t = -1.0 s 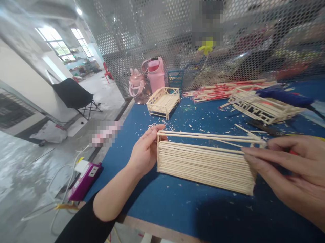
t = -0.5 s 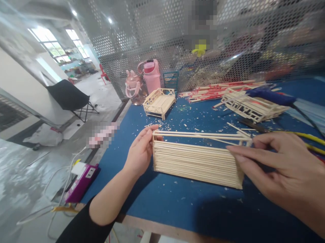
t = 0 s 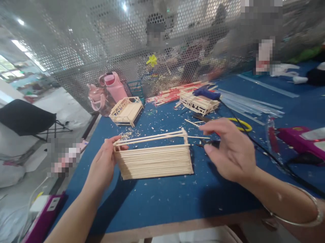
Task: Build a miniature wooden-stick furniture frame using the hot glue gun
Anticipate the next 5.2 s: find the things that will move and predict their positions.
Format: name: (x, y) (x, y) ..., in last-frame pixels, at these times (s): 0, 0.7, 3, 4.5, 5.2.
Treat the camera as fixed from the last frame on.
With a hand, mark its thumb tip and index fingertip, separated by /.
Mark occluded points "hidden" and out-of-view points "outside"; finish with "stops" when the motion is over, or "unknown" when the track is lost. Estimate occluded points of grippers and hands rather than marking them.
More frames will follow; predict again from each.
wooden-stick frame with slatted base: (155, 159) (156, 169) (149, 175) stops
thin wooden stick: (151, 139) (146, 150) (206, 143) (220, 155) (222, 162)
blue-handled cutting pliers: (214, 144) (214, 144) (263, 144) (239, 180) (234, 172)
left hand: (111, 135)/(121, 138) (125, 149)/(125, 159) (206, 142)/(202, 152) (221, 153)/(224, 174) (223, 163)/(223, 178)
right hand: (206, 143)/(196, 131) (202, 166)/(196, 154) (279, 176)/(245, 155) (256, 217)/(211, 152) (235, 193)/(210, 154)

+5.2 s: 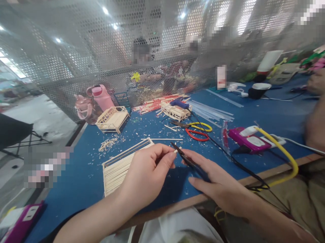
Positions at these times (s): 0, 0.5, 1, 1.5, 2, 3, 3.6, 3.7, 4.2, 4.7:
wooden-stick frame with slatted base: (126, 169) (126, 169) (126, 169) (126, 169) (126, 169) (131, 162) (125, 172) (127, 176) (129, 183) (135, 168)
thin wooden stick: (175, 152) (174, 150) (170, 142) (160, 141) (121, 156) (132, 146) (130, 153) (131, 158) (130, 155) (129, 149)
blue-handled cutting pliers: (189, 162) (189, 160) (184, 150) (196, 134) (189, 154) stops
left hand: (174, 152)/(176, 163) (173, 150)/(175, 163) (170, 142)/(168, 159) (161, 141)/(159, 155) (142, 150)/(150, 146) (104, 145)/(111, 149) (94, 159)/(103, 156) (93, 163)/(102, 157) (99, 174)/(98, 163) (104, 169)/(99, 159)
right hand: (190, 176)/(175, 151) (190, 171)/(177, 164) (188, 163)/(172, 147) (197, 157)/(184, 144) (172, 150)/(172, 133) (155, 142)/(156, 144) (159, 148)/(158, 150) (159, 151)/(158, 153) (158, 154)/(157, 157) (173, 145)/(168, 139)

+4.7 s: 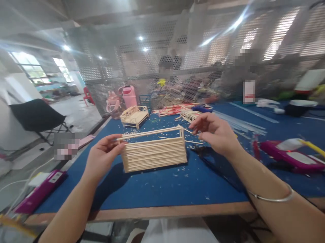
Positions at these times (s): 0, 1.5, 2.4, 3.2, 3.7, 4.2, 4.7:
wooden-stick frame with slatted base: (154, 151) (153, 152) (155, 146) (155, 142) (151, 143) stops
thin wooden stick: (151, 134) (151, 135) (155, 129) (157, 127) (156, 129) (153, 130) (153, 131)
blue hot glue gun: (202, 109) (202, 109) (202, 109) (200, 105) (232, 103) (213, 133) (212, 133)
left hand: (127, 144)/(123, 137) (122, 142)/(119, 135) (151, 129)/(146, 138) (147, 130)/(153, 130) (156, 137)/(158, 137) (155, 135)/(156, 140) (156, 135)/(154, 140)
right hand: (197, 136)/(192, 129) (178, 138)/(183, 144) (201, 109)/(194, 118) (195, 107)/(198, 104) (226, 118)/(226, 120) (214, 137)/(219, 151) (212, 139)/(216, 148)

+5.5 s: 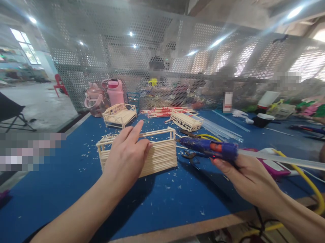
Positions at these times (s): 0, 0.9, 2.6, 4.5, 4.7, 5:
wooden-stick frame with slatted base: (144, 156) (143, 156) (141, 169) (158, 155) (157, 155) (147, 159)
blue hot glue gun: (211, 149) hidden (146, 181) (225, 163) (219, 165) (210, 168)
left hand: (148, 142)/(145, 146) (143, 140)/(145, 138) (112, 185)/(119, 185) (137, 143)/(129, 144) unknown

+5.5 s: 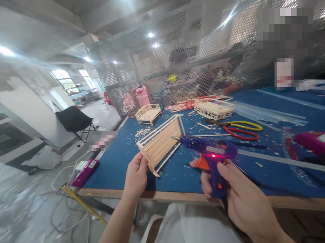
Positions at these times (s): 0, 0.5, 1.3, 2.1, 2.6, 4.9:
wooden-stick frame with slatted base: (161, 143) (166, 144) (168, 144) (167, 151) (164, 155) hidden
blue hot glue gun: (211, 154) (176, 160) (170, 159) (203, 153) (225, 149) (216, 103)
left hand: (154, 152)/(154, 156) (148, 155)/(148, 156) (151, 154)/(150, 155) (143, 154)/(146, 153) (147, 154)/(146, 149) unknown
right hand: (212, 160)/(200, 164) (178, 169)/(171, 171) (170, 170)/(162, 154) unknown

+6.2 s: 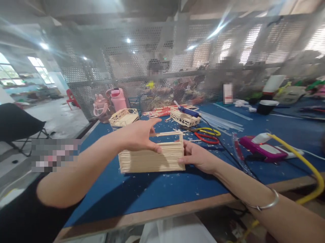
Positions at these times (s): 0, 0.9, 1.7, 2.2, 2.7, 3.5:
left hand: (163, 152)/(161, 119) (168, 147)/(172, 124) (117, 116)/(116, 114) (134, 160)/(132, 153) (135, 167)/(131, 160) (134, 169)/(132, 161)
right hand: (176, 162)/(170, 145) (177, 159)/(175, 142) (175, 155)/(171, 141) (183, 145)/(185, 132) (148, 158)/(142, 149) (147, 155)/(144, 154)

